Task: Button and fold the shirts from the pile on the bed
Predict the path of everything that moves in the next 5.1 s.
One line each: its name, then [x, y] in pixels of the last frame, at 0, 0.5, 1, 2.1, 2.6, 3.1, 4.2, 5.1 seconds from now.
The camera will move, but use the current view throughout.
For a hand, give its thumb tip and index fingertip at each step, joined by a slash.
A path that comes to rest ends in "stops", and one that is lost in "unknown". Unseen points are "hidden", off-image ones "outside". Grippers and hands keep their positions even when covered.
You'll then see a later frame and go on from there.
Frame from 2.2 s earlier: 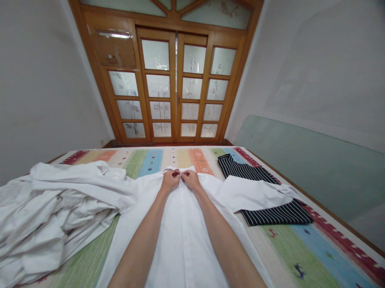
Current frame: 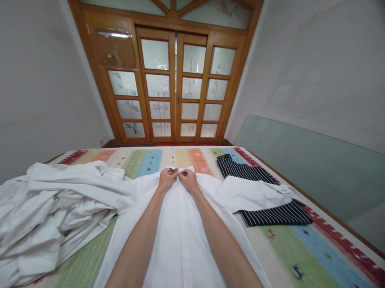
left hand: [180, 173]/[175, 174] [178, 175]/[175, 168] [177, 176]/[179, 176] [169, 180]/[170, 176] [168, 180]/[163, 174] [165, 182]/[158, 175] [155, 188]/[154, 180] [159, 188]/[158, 179]
right hand: [180, 174]/[179, 175] [185, 175]/[183, 174] [185, 176]/[184, 174] [184, 174]/[183, 172] [180, 176]/[179, 174] [182, 182]/[192, 174] [200, 171]/[198, 172] [195, 170]/[192, 167]

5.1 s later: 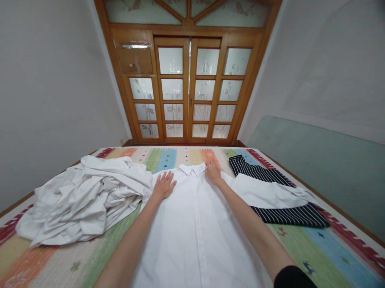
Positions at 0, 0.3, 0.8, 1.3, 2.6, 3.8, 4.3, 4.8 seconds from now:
left hand: [175, 182]/[174, 174] [175, 178]/[174, 171] [187, 182]/[190, 181] [190, 182]/[192, 180] [191, 179]/[191, 178] stops
right hand: [208, 168]/[205, 165] [192, 182]/[195, 181] [193, 182]/[194, 182] [194, 181]/[194, 183] stops

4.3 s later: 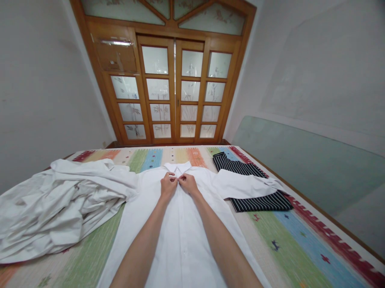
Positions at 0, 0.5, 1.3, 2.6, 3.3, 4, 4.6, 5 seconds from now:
white long-sleeved button-up shirt: [180, 208] [180, 209] [180, 212] [179, 224] [178, 218] [179, 215] stops
left hand: [176, 180]/[175, 176] [175, 179]/[174, 176] [173, 193]/[173, 184] outside outside outside outside outside
right hand: [180, 180]/[178, 180] [181, 179]/[180, 180] [179, 194]/[179, 187] [181, 236]/[184, 229] [177, 180]/[176, 174] [177, 177]/[176, 174] [177, 180]/[174, 174] [175, 194]/[178, 185]

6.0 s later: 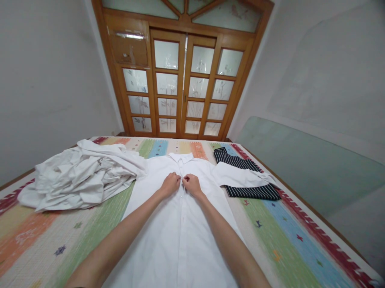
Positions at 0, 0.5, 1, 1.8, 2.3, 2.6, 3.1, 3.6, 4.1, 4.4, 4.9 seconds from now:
left hand: [178, 180]/[181, 181] [179, 180]/[182, 180] [180, 179]/[180, 179] [180, 180]/[180, 182] [179, 180]/[180, 183] [176, 179]/[177, 180] [160, 184]/[157, 176] [175, 201]/[179, 197] [181, 198]/[183, 197] stops
right hand: [184, 180]/[182, 182] [184, 179]/[182, 182] [184, 179]/[181, 181] [184, 180]/[181, 181] [183, 179]/[182, 180] [185, 178]/[183, 178] [177, 203]/[178, 188] [180, 241]/[181, 247] [184, 198]/[183, 198] [188, 199]/[185, 200] [185, 199]/[183, 202]

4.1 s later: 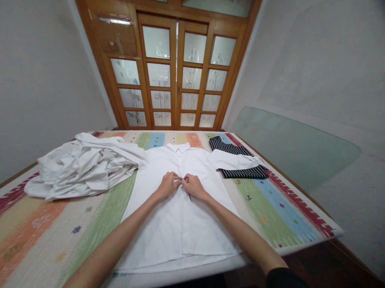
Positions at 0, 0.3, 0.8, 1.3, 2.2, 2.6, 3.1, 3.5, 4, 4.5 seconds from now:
left hand: [181, 182]/[183, 181] [181, 182]/[182, 183] [181, 181]/[182, 182] [181, 179]/[181, 182] [178, 183]/[179, 186] [173, 193]/[180, 193] [181, 203]/[185, 203] [183, 200]/[184, 201] stops
right hand: [183, 181]/[183, 182] [187, 182]/[184, 184] [185, 182]/[183, 185] [183, 182]/[183, 184] [185, 181]/[184, 183] [180, 200]/[185, 200] [188, 200]/[187, 202] [187, 201]/[188, 203] [189, 199]/[187, 203] [185, 202]/[186, 203]

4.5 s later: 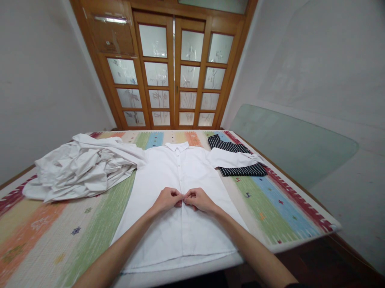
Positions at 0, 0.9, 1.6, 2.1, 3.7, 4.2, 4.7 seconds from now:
left hand: [183, 197]/[182, 202] [181, 202]/[181, 204] [182, 256]/[182, 237] [185, 254]/[184, 251] unknown
right hand: [184, 201]/[185, 202] [187, 199]/[185, 202] [184, 199]/[185, 201] [182, 195]/[182, 195] [166, 184]/[163, 176] stops

